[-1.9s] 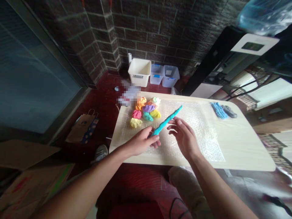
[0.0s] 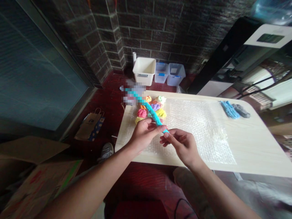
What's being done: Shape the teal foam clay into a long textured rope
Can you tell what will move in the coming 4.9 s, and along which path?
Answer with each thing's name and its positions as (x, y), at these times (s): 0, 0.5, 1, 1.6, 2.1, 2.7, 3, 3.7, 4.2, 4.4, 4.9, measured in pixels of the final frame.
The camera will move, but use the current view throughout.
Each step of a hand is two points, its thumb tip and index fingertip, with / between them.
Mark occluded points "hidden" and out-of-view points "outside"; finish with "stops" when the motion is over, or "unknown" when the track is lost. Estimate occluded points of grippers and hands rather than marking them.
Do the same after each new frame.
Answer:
teal foam clay rope: (149, 108) (152, 131) (149, 132) (148, 130) (148, 130) (149, 131) stops
left hand: (167, 126)/(163, 123) (166, 140)/(169, 130) (165, 138)/(163, 134) (165, 136)/(165, 132) (164, 137)/(164, 133) (164, 135)/(165, 133) (167, 140)/(169, 127) (165, 137)/(167, 135) stops
right hand: (165, 134)/(163, 137) (167, 139)/(165, 134) (168, 140)/(166, 134) (169, 138)/(169, 133) (168, 138)/(168, 135) (169, 139)/(165, 137) (169, 140)/(166, 136) (170, 141)/(167, 137) (171, 142)/(166, 136) (170, 140)/(167, 136) (167, 142)/(166, 136)

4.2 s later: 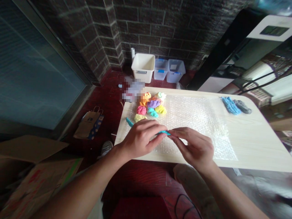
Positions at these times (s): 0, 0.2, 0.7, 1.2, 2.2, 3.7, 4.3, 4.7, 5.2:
teal foam clay rope: (149, 130) (150, 129) (150, 130) (150, 130) (151, 131) (155, 131) stops
left hand: (166, 134)/(167, 132) (165, 134)/(167, 132) (165, 134)/(166, 133) (163, 133)/(164, 132) (167, 136)/(167, 135) (164, 137)/(167, 128) (164, 133)/(166, 132) (164, 134)/(168, 125) (165, 135)/(168, 126)
right hand: (172, 139)/(167, 133) (170, 137)/(168, 133) (168, 139)/(166, 132) (169, 137)/(167, 136) (168, 138)/(168, 140) (171, 137)/(166, 133) (170, 138)/(166, 132) (171, 137)/(166, 131) (172, 136)/(169, 131)

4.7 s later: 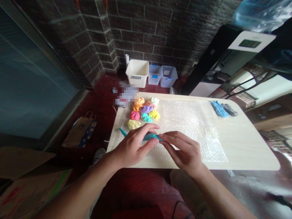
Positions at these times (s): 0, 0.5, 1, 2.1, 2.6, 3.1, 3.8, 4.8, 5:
teal foam clay rope: (147, 137) (149, 137) (151, 136) (168, 135) (191, 118) (188, 129) (180, 158) (197, 164) (208, 163)
left hand: (157, 140)/(160, 131) (157, 142)/(160, 132) (156, 140)/(159, 133) (158, 138)/(159, 134) (156, 141)/(152, 140) outside/(142, 216) (195, 181)/(186, 161) (219, 193)/(203, 170) (224, 187)/(210, 168)
right hand: (163, 143)/(158, 137) (164, 142)/(161, 137) (164, 141)/(162, 137) (183, 141)/(182, 143) (188, 126)/(178, 129) unknown

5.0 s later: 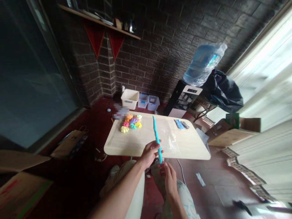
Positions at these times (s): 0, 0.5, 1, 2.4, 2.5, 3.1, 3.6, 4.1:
teal foam clay rope: (157, 139) (154, 139) (157, 140) (158, 138) (161, 138) (175, 136) (172, 146) (151, 150)
left hand: (161, 145)/(160, 143) (156, 149)/(155, 146) (158, 150)/(157, 147) (155, 150)/(158, 152) (157, 153)/(157, 152) (150, 144)/(152, 147) (150, 147)/(152, 150) (145, 148)/(149, 149)
right hand: (165, 162)/(160, 168) (158, 153)/(156, 151) (162, 150)/(161, 147) (155, 143)/(156, 140) (156, 142)/(159, 139) (166, 147)/(165, 149) (159, 157)/(163, 168) (142, 160)/(148, 170)

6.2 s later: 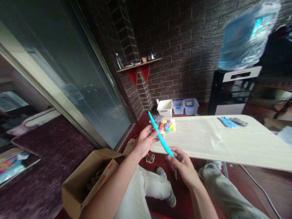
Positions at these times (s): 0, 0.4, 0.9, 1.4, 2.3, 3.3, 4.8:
teal foam clay rope: (161, 138) (160, 138) (168, 131) (170, 128) (179, 129) (179, 122) (191, 129)
left hand: (159, 132)/(157, 128) (158, 130)/(158, 125) (173, 142)/(173, 136) (177, 143)/(174, 134) (181, 147)/(180, 146) (179, 139)/(179, 136) (192, 130)/(193, 133)
right hand: (168, 155)/(167, 151) (169, 155)/(166, 150) (173, 151)/(170, 149) (173, 152)/(171, 148) (181, 147)/(179, 143) (178, 139)/(178, 141) (195, 134)/(191, 133)

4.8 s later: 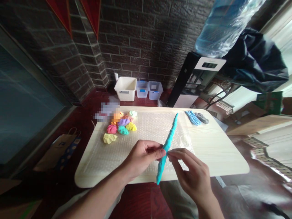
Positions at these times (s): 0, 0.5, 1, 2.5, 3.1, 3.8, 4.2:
left hand: (170, 154)/(169, 153) (170, 154)/(169, 151) (170, 152)/(172, 153) (168, 150)/(173, 148) (170, 152)/(173, 151) (169, 155)/(165, 147) (167, 150)/(167, 146)

